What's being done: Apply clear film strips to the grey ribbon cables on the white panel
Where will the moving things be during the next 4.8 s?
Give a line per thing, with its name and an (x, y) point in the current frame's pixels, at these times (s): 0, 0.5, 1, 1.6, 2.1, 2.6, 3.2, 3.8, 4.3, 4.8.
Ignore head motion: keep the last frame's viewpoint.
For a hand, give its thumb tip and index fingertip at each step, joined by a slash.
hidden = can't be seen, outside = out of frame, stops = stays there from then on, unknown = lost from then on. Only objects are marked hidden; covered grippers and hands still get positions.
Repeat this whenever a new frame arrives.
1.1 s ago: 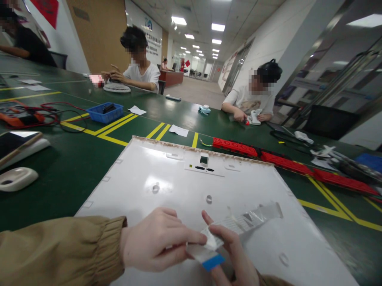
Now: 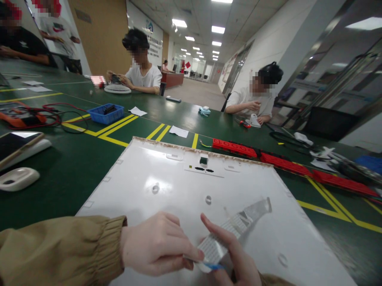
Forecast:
grey flat ribbon cable with blue tip: (232, 228) (229, 231) (229, 232) (221, 237) (199, 235) (197, 229) (211, 212) (205, 211) (207, 212) (203, 198)
left hand: (191, 263)/(206, 263) (187, 282)/(174, 283) outside/(163, 280) (181, 219)/(192, 232) (164, 168)/(171, 173) (167, 167)/(165, 177) (168, 170)/(162, 181) (163, 166)/(163, 172) (163, 163)/(159, 182) (165, 179)/(165, 184)
right hand: (217, 254)/(210, 222) (232, 245)/(225, 218) (232, 230)/(230, 206) (231, 239)/(229, 207) (218, 245)/(213, 221) (218, 240)/(211, 226) (238, 219)/(259, 203) (229, 225)/(227, 224) unknown

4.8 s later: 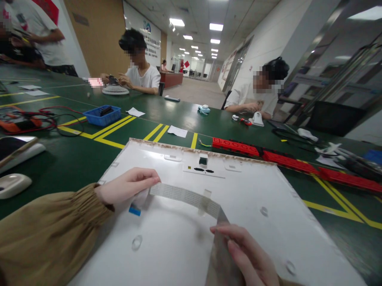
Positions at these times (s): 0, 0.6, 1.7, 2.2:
grey flat ribbon cable with blue tip: (202, 203) (172, 218) (185, 214) (193, 230)
left hand: (161, 183)/(161, 187) (144, 183)/(149, 183) (173, 212)/(186, 205) (174, 212)/(186, 207)

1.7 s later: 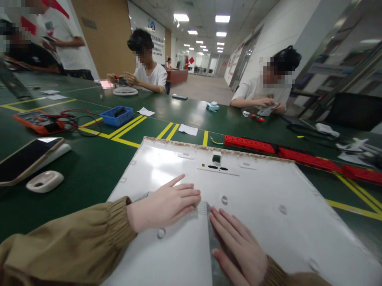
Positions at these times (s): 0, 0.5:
grey flat ribbon cable with blue tip: (203, 210) (210, 225)
right hand: (218, 244)/(209, 215) (214, 232)/(207, 211)

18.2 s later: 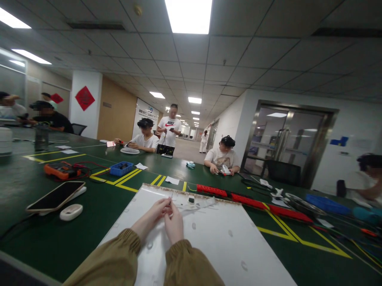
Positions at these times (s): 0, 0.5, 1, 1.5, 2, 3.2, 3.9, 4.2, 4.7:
grey flat ribbon cable with blue tip: (191, 207) (191, 204) (188, 194) (199, 197) (201, 212) (199, 192) (198, 190) stops
left hand: (172, 198)/(172, 202) (174, 203)/(172, 200) (172, 199)/(171, 196) (173, 199)/(171, 198) (174, 208)/(174, 209) (173, 217)/(179, 204) (175, 223)/(177, 198) (175, 221)/(179, 203) (174, 216)/(179, 208)
right hand: (168, 214)/(169, 199) (169, 213)/(173, 198) (170, 208)/(177, 195) (177, 203)/(188, 194) (176, 202)/(178, 203) (178, 202)/(178, 203) (177, 203)/(176, 206) (177, 203)/(176, 206) (173, 204)/(174, 204)

